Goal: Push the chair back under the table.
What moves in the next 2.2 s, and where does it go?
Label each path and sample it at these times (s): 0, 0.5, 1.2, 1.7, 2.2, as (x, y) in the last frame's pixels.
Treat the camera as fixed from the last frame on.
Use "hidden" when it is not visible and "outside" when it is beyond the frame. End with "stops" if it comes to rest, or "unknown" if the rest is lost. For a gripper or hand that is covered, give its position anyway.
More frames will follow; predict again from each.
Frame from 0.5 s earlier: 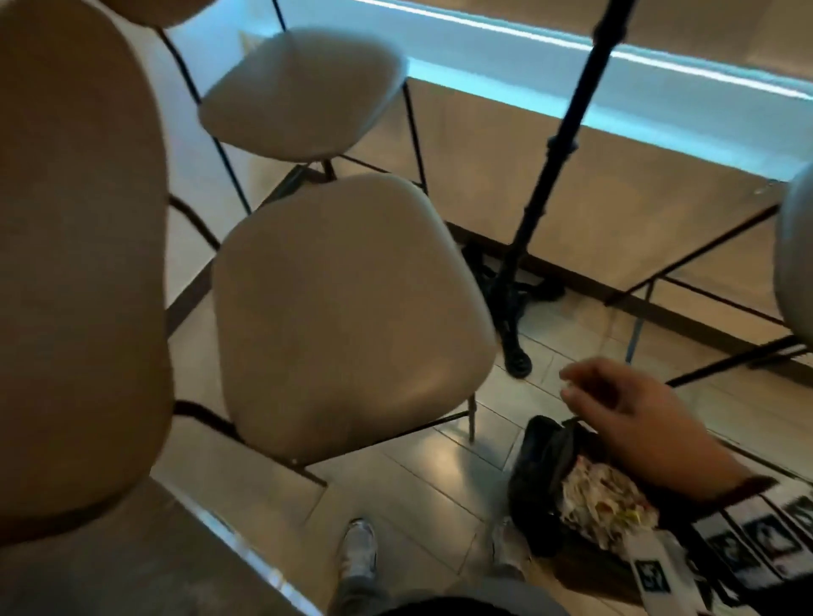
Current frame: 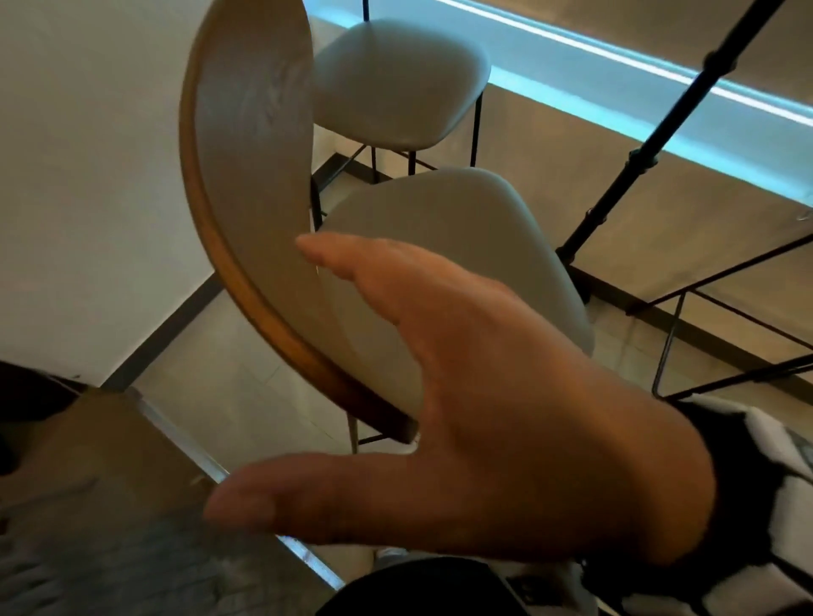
gray padded bar chair with wooden backrest: (394, 248) (430, 254) (570, 278) (611, 275) (697, 281)

